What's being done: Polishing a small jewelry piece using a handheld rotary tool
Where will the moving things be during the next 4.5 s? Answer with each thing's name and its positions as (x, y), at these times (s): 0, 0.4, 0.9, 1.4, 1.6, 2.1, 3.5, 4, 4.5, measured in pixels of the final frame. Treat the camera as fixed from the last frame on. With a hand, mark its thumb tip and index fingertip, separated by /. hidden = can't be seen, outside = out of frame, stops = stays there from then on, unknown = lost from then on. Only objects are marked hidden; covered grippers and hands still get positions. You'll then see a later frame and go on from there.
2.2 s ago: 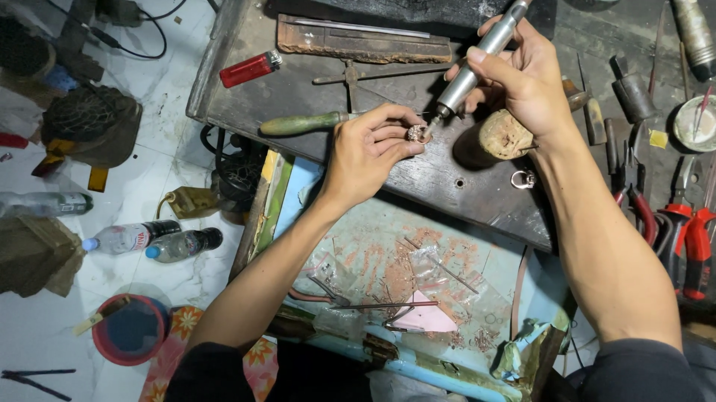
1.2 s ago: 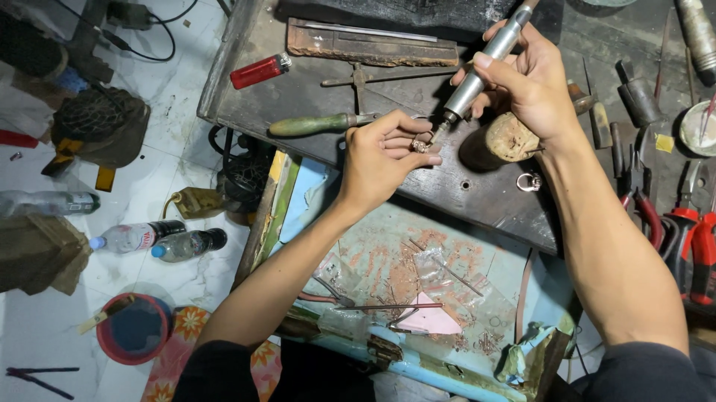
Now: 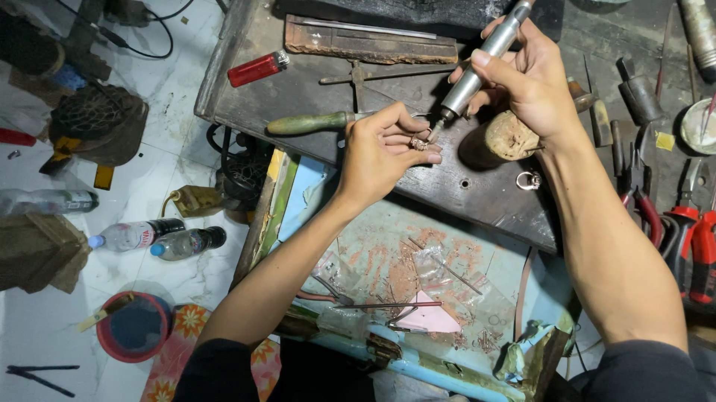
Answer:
left hand: (444, 160)/(418, 138) (440, 155)/(425, 132) (439, 153)/(429, 129) (438, 151)/(431, 126) (438, 154)/(431, 126) (439, 151)/(431, 124) (433, 136)/(433, 123) (429, 129)/(435, 128) (431, 132)/(439, 135)

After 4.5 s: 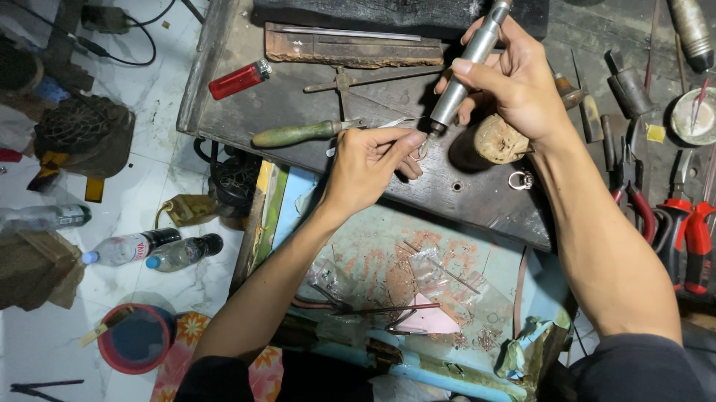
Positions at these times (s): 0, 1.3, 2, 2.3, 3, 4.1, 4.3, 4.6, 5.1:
silver rotary tool handpiece: (469, 67) (470, 67) (480, 58) stops
small ornate metal ring: (420, 151) (420, 146) (411, 138) (412, 139) stops
left hand: (419, 139)/(427, 141) (415, 138)/(419, 138) (419, 149)/(426, 124) stops
right hand: (453, 66)/(468, 44) (453, 67)/(468, 45) (470, 50)/(488, 35) stops

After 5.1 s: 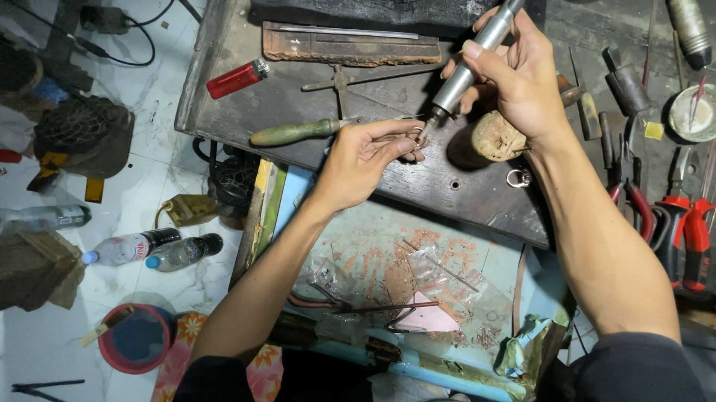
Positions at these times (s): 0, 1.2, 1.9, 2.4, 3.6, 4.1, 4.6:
left hand: (413, 144)/(422, 123) (423, 152)/(419, 120) (422, 151)/(410, 131) (421, 153)/(400, 145) (420, 152)/(404, 140) (420, 149)/(407, 136) (419, 149)/(408, 135)

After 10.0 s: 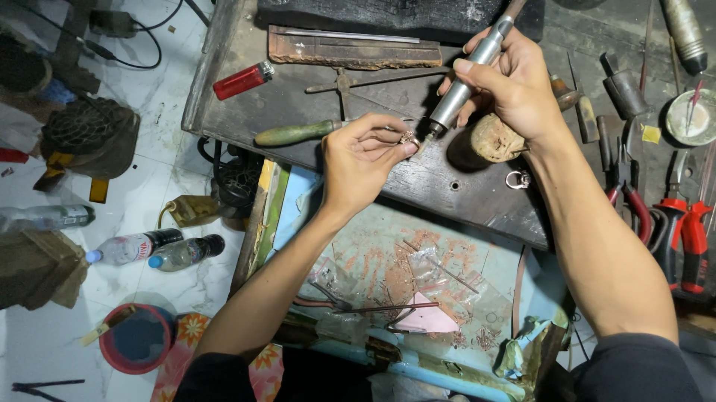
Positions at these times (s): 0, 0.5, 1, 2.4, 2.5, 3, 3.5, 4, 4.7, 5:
small ornate metal ring: (407, 137) (412, 145) (413, 141) (414, 146) (411, 139) (397, 137) (394, 131) (393, 134) (400, 140) (402, 141)
left hand: (416, 149)/(406, 131) (410, 149)/(412, 135) (413, 149)/(413, 135) (417, 150)/(413, 135) (415, 146)/(410, 134) (399, 137)/(404, 128) (392, 135)/(397, 122) (398, 141)/(403, 118) (404, 143)/(403, 128) (405, 142)/(407, 131)

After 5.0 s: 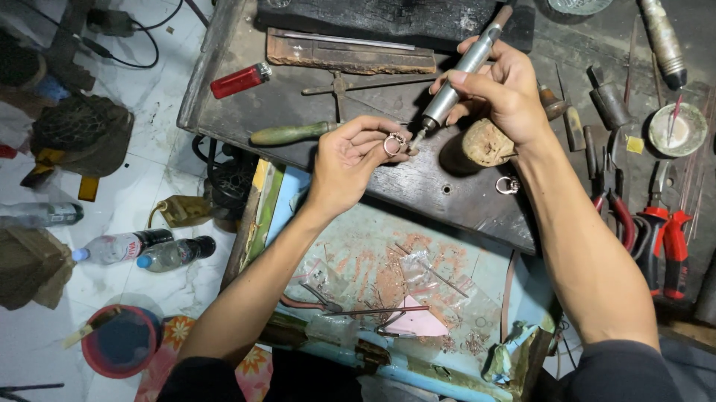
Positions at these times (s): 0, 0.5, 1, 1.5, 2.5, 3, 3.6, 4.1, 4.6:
small ornate metal ring: (395, 143) (396, 146) (397, 148) (400, 150) (403, 153) (405, 153) (408, 156) stops
left hand: (398, 144)/(400, 133) (399, 145)/(402, 135) (400, 148)/(402, 137) (403, 152)/(406, 142) (401, 155)/(408, 143) (405, 160)/(410, 136) (406, 161)/(410, 147) stops

